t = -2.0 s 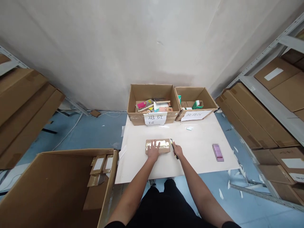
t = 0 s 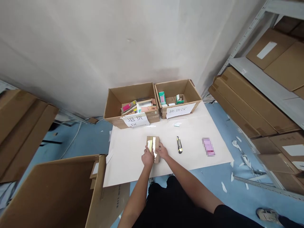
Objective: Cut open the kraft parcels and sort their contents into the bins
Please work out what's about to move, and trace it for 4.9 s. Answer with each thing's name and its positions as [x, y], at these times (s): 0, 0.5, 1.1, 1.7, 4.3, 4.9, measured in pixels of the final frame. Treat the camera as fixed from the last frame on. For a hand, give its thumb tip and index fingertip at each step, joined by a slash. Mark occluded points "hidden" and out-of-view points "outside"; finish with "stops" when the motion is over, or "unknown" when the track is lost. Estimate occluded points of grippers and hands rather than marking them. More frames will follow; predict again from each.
taped kraft parcel with white padding: [152, 149] [153, 150] [154, 150] [156, 150] [151, 148] [135, 151]
green and pink product carton: hidden [154, 150] [154, 150] [154, 150] [149, 146] [164, 141]
left hand: [151, 149]/[146, 146] [145, 148]/[148, 151] [145, 150]/[146, 150] [154, 156]/[155, 158] [155, 161]/[155, 160] [133, 165]/[135, 162]

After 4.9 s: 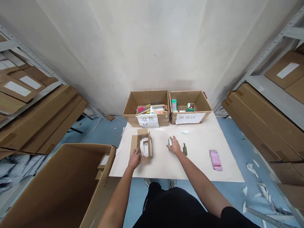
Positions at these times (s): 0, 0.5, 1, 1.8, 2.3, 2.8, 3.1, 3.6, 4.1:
pale green bottle: hidden hidden hidden [170, 143] [172, 140] [180, 124] [178, 126] [177, 118] [177, 120]
left hand: [139, 160]/[141, 159] [170, 145]/[170, 138] [170, 144]/[171, 141] [167, 142]/[169, 139] [171, 147]/[171, 139] [175, 140]/[170, 126] [182, 126]/[174, 110] [181, 117]/[167, 100] [181, 116]/[165, 99]
right hand: [169, 144]/[170, 137] [176, 143]/[176, 137] [175, 142]/[172, 141] [172, 146]/[172, 142] [172, 143]/[173, 138] [182, 116]/[185, 113] [179, 115]/[182, 112] [174, 133]/[183, 112] [175, 133]/[184, 114]

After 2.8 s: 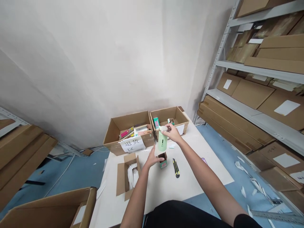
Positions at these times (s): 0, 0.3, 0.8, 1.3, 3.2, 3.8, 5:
green and pink product carton: [162, 161] [162, 161] [162, 161] [162, 161] [163, 161] [163, 162] [165, 122]
pale green bottle: [162, 139] [161, 142] [158, 135] [158, 137] [161, 153] hidden hidden
left hand: [163, 158]/[156, 144] [165, 141]/[155, 128] [161, 133]/[146, 121] [160, 132]/[145, 121] [163, 158]/[159, 149] [161, 161]/[160, 156] [160, 124]/[161, 119]
right hand: [162, 132]/[165, 128] [159, 132]/[162, 129] [158, 149]/[163, 129] [158, 150]/[164, 130] [165, 155]/[167, 158] [164, 160]/[164, 159] [165, 124]/[165, 116]

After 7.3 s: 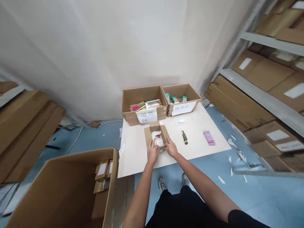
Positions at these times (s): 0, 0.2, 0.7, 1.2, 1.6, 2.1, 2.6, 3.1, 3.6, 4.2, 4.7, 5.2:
taped kraft parcel with white padding: [157, 137] [171, 125] [243, 135] [281, 178] [233, 189] stops
kraft parcel with white label: [102, 170] [102, 170] [102, 170] [102, 170] [102, 170] [102, 170] [102, 170] [102, 170] [102, 170] [103, 169] [93, 176] [66, 184]
left hand: [158, 148]/[160, 148] [171, 139]/[173, 139] [238, 146]/[239, 146] [273, 163]/[281, 159] [240, 147]/[244, 140] [165, 154]/[163, 144] outside/[54, 225] [57, 211]/[47, 207] [85, 182]/[76, 181] [110, 168]/[102, 171] [100, 179]/[89, 179] [72, 196]/[61, 187]
right hand: [165, 149]/[163, 147] [178, 140]/[177, 138] [245, 154]/[242, 149] [285, 180]/[286, 173] [254, 148]/[253, 141] [174, 145]/[169, 138] [86, 200]/[73, 196] [64, 184]/[51, 184] [81, 169]/[73, 167] [104, 167]/[98, 166] [100, 170]/[91, 168] [83, 173]/[66, 175]

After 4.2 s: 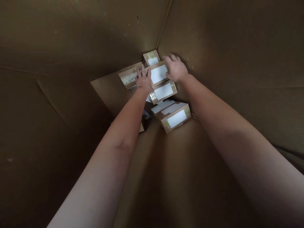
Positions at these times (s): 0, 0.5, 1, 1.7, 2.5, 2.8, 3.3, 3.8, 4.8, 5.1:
black and yellow utility knife: [250, 227] [250, 227] [250, 227] [250, 227] [253, 225] [236, 206] outside hidden hidden outside
kraft parcel with white label: [158, 74] [152, 65] hidden outside outside outside outside outside outside outside
left hand: [159, 85]/[151, 68] [148, 87]/[140, 55] unknown
right hand: [164, 73]/[164, 57] [163, 74]/[162, 45] unknown

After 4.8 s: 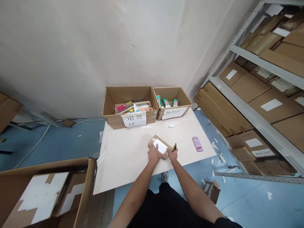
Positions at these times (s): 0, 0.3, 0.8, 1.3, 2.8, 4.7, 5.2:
black and yellow utility knife: hidden [174, 140] [176, 148] [179, 153] [160, 144] [156, 151] [148, 155]
kraft parcel with white label: [160, 147] [158, 147] [157, 147] [157, 147] [142, 147] [143, 144] [137, 149]
left hand: [162, 154]/[157, 144] [160, 152]/[156, 143] [161, 151]/[159, 143] [160, 151]/[158, 144] [145, 155]/[147, 146] [139, 151]/[137, 147] [131, 162]/[130, 153]

